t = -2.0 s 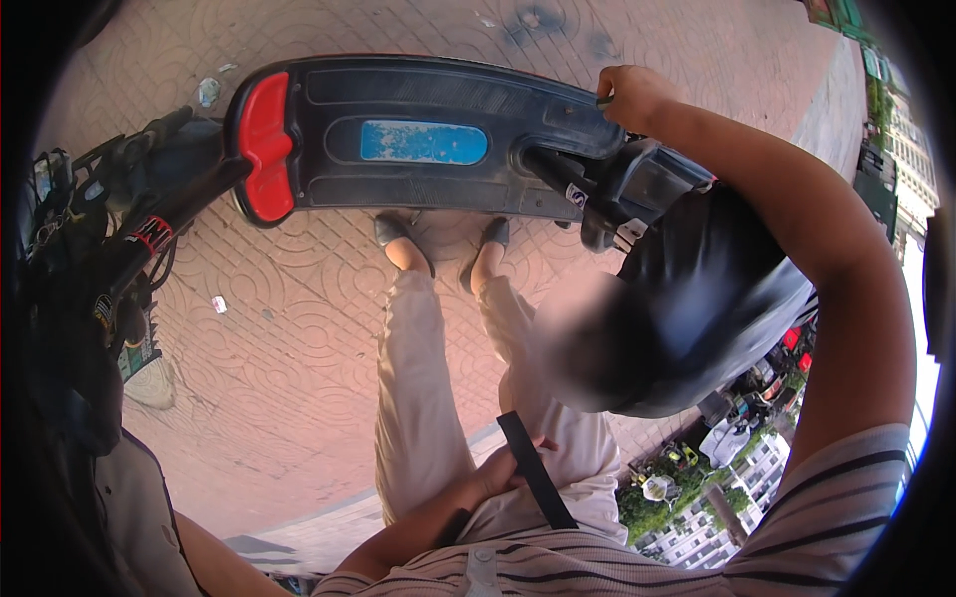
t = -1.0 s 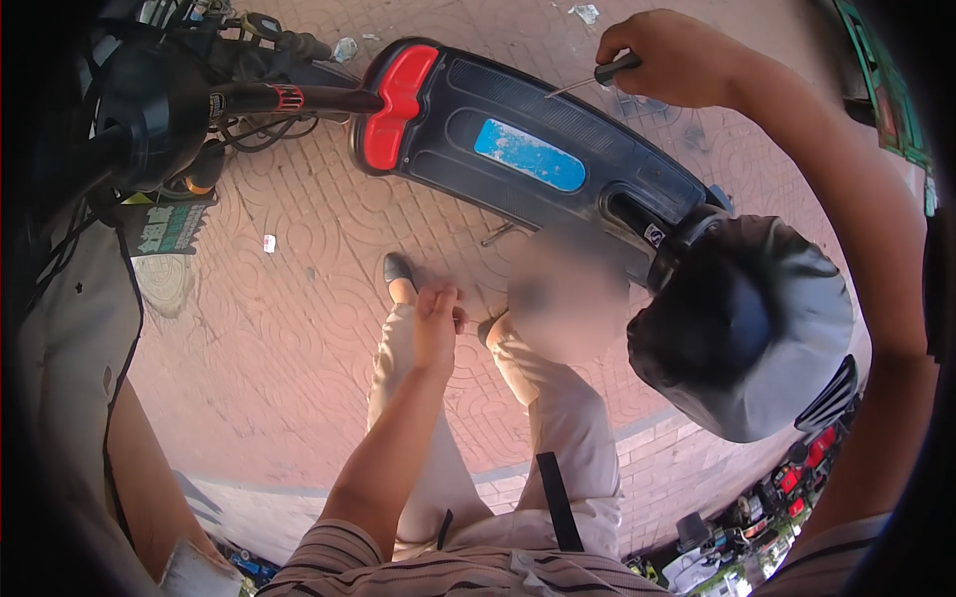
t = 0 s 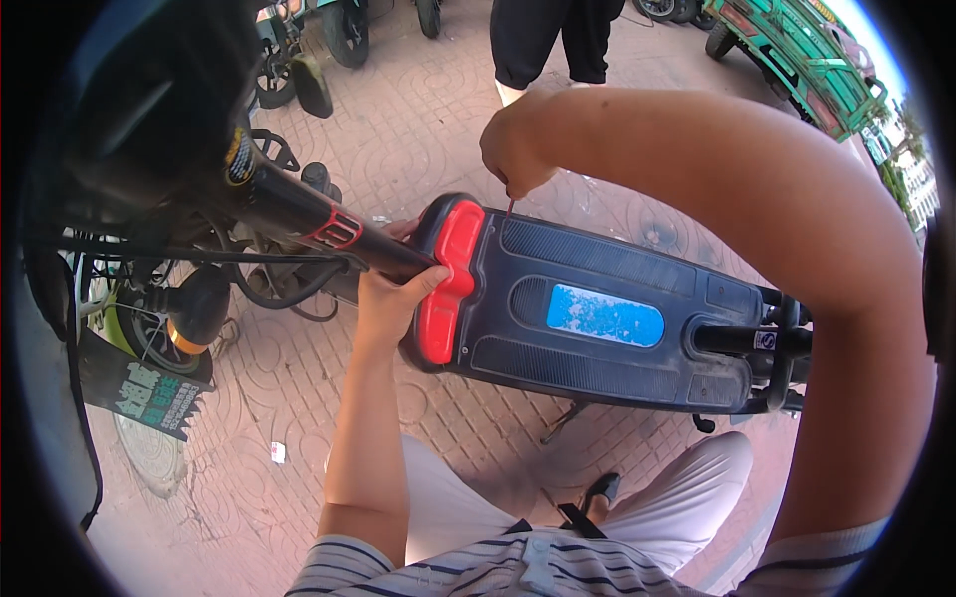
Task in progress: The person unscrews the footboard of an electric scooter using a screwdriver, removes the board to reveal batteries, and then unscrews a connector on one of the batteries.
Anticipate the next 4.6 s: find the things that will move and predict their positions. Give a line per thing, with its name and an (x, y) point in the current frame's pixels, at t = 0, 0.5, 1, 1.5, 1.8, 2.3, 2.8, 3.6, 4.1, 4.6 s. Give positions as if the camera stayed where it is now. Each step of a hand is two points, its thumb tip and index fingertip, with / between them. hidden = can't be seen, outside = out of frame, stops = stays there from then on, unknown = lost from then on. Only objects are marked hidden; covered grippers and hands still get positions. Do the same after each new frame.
left hand: (447, 265)/(412, 222) (453, 272)/(424, 232) (451, 274)/(428, 237) (452, 270)/(427, 243) (451, 270)/(421, 249) (452, 276)/(431, 255) (452, 275)/(430, 249) (452, 268)/(427, 254) (453, 271)/(426, 243) (452, 271)/(425, 243)
right hand: (525, 192)/(531, 178) (529, 203)/(534, 190) (532, 204)/(539, 190) (531, 202)/(539, 188) (522, 198)/(535, 184) (533, 205)/(539, 196) (499, 191)/(518, 196) (486, 196)/(507, 175) (486, 198)/(513, 168) (507, 199)/(538, 178)

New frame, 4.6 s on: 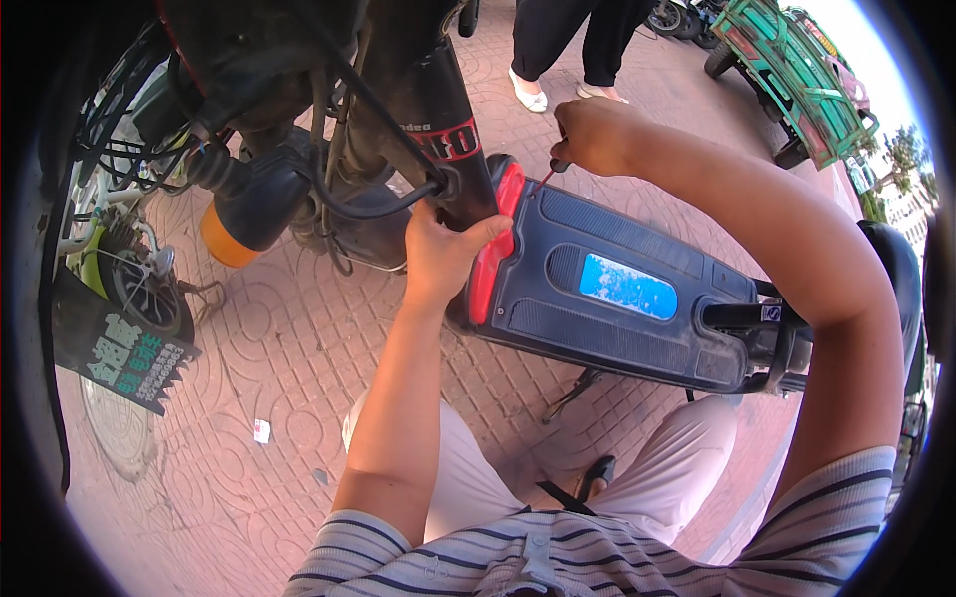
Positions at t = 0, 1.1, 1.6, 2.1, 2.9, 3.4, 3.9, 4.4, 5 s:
right hand: (559, 162)/(586, 148) (555, 149)/(568, 129) (560, 141)/(577, 128) (558, 153)/(569, 136) (551, 152)/(574, 142) (536, 146)/(559, 141) (555, 160)/(579, 151) (553, 155)/(562, 135) (540, 146)/(563, 127)

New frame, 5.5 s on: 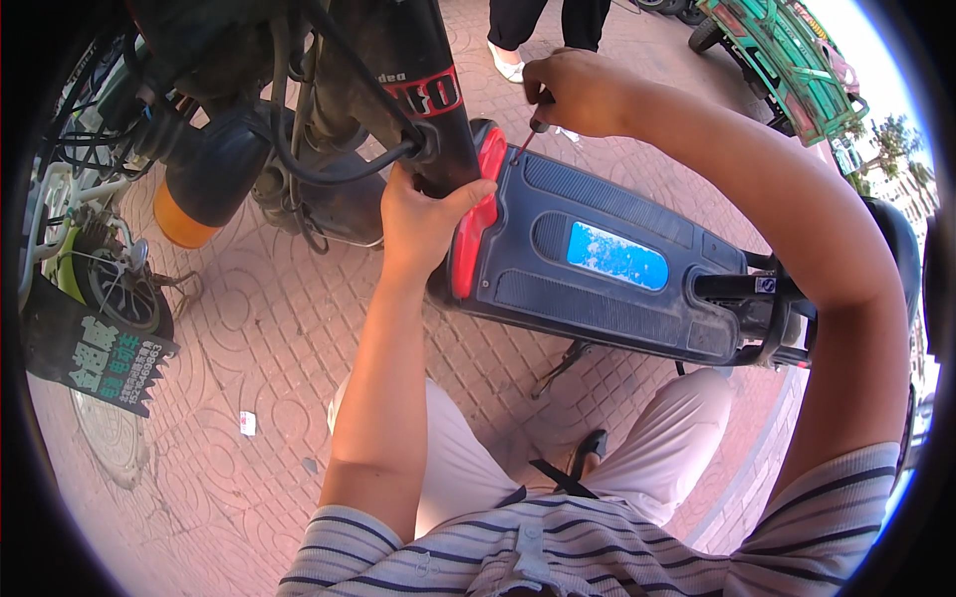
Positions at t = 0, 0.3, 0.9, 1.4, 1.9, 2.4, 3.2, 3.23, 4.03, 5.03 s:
black-handled screwdriver: (538, 121) (531, 116) (537, 119) (533, 118) (536, 115) (540, 117) (742, 238) (744, 243) (748, 237) (720, 202)
left hand: (487, 186)/(450, 158) (487, 185)/(449, 159) (485, 184)/(446, 160) (488, 185)/(449, 161) (491, 185)/(452, 158) (483, 185)/(449, 159) (460, 181)/(431, 157) (460, 181)/(431, 157) (454, 181)/(424, 155) (439, 177)/(424, 164)
right hand: (526, 116)/(548, 95) (520, 101)/(541, 90) (541, 107)/(562, 98) (530, 105)/(537, 92) (545, 102)/(547, 96) (571, 104)/(548, 97) (760, 233)/(761, 227) (760, 238)/(761, 231) (766, 235)/(768, 236) (728, 208)/(740, 209)

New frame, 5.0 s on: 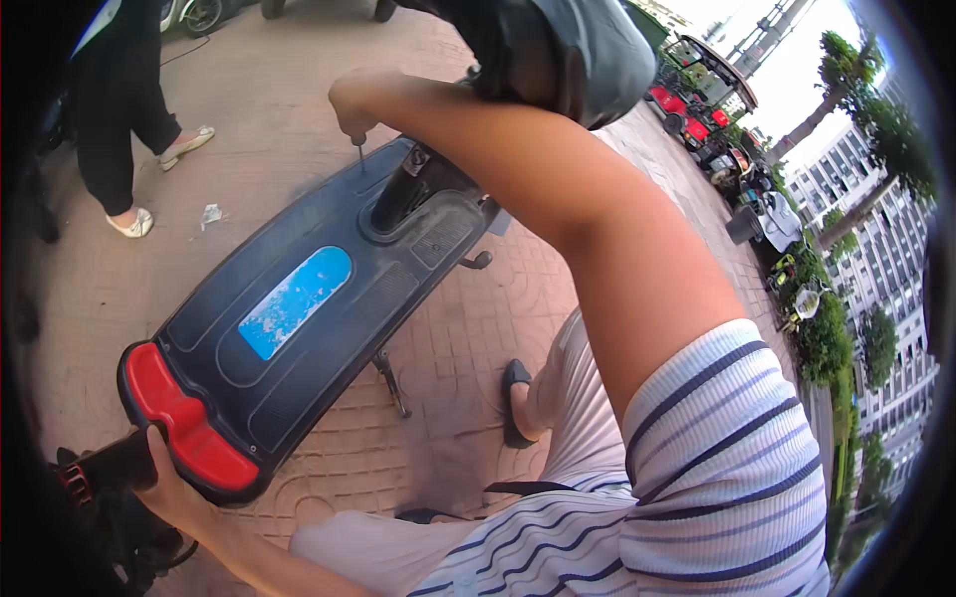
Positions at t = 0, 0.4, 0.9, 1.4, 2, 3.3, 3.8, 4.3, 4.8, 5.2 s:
black-handled screwdriver: (358, 142) (243, 184) (207, 302) (205, 297) (204, 287) (216, 282) (218, 280) (218, 274) (213, 278) (185, 312)
black scooter footboard with blue sticker: (300, 298) (300, 298) (300, 298) (300, 298) (307, 317) (306, 311) stops
left hand: (166, 422)/(156, 418) (195, 465)/(172, 464) (299, 430)/(294, 438) (296, 413)/(291, 412) (295, 422)/(296, 433) (298, 418)/(301, 424) stops
right hand: (369, 139)/(382, 125) (240, 210)/(250, 191) (216, 315)/(212, 300) (215, 313)/(214, 292) (207, 312)/(214, 285) (181, 318)/(208, 296) (182, 327)/(207, 297) (188, 325)/(213, 288) (197, 327)/(212, 297) (199, 331)/(191, 308)

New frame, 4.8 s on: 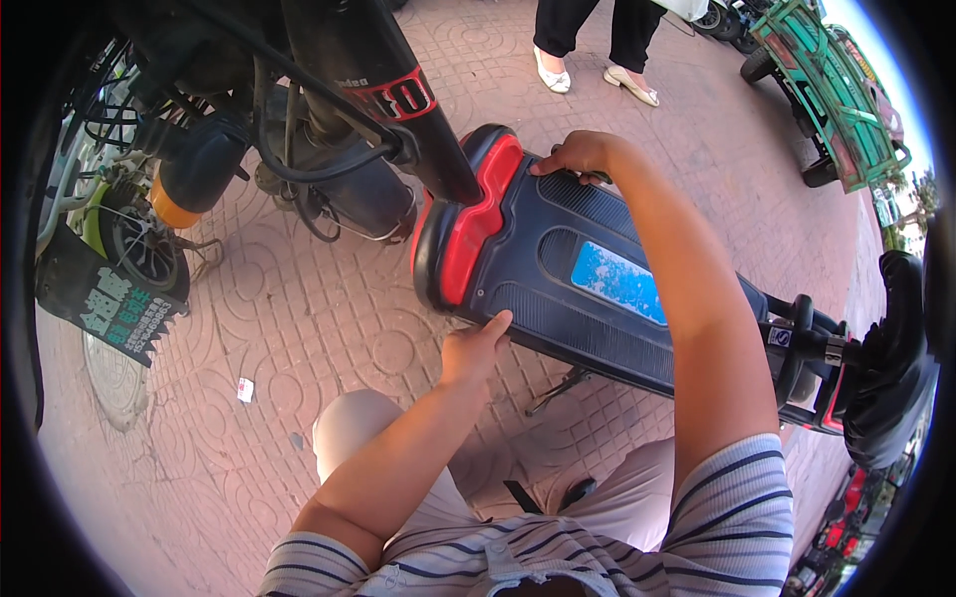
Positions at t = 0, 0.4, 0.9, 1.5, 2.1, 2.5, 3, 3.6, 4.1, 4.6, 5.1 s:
black-handled screwdriver: (583, 170) (536, 155) (536, 161) (565, 155) (654, 199) (664, 318) (771, 224) (771, 271) stops
black scooter footboard with blue sticker: (624, 285) (621, 284) (622, 284) (619, 284) (647, 288) (652, 289) (650, 293) (638, 291) stops
left hand: (506, 315)/(501, 324) (508, 312)/(502, 319) (514, 313)/(513, 321) (502, 308)/(496, 314) (505, 295)/(500, 292) (497, 289)/(493, 280) (508, 301)/(498, 294) (501, 305)/(498, 300) stops
right hand: (534, 174)/(563, 176) (531, 178)/(541, 159) (534, 176)/(533, 158) (538, 162)/(566, 163) (542, 150)/(564, 148) (654, 315)/(664, 308) (758, 229)/(770, 237) (782, 251)/(790, 260) (780, 252)/(785, 265) stops

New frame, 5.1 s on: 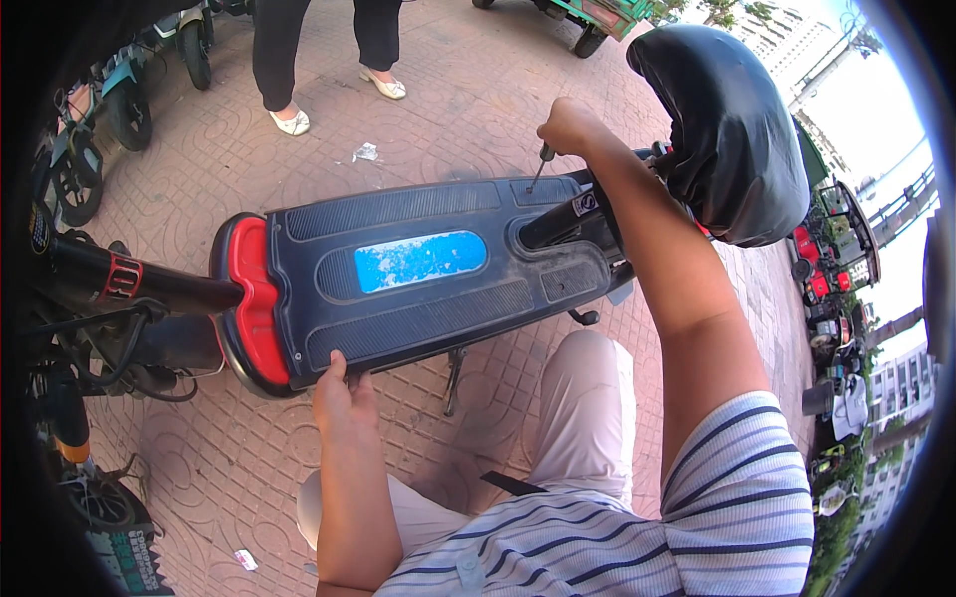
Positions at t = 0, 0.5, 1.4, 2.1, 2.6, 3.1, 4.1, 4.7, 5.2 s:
right hand: (556, 134)/(556, 142) (550, 126)/(562, 142) (539, 136)/(544, 149) (566, 142)/(578, 145) (557, 146)/(576, 142) (544, 139)/(566, 141) (530, 124)/(554, 138) (542, 142)/(562, 136) (534, 138)/(557, 135)

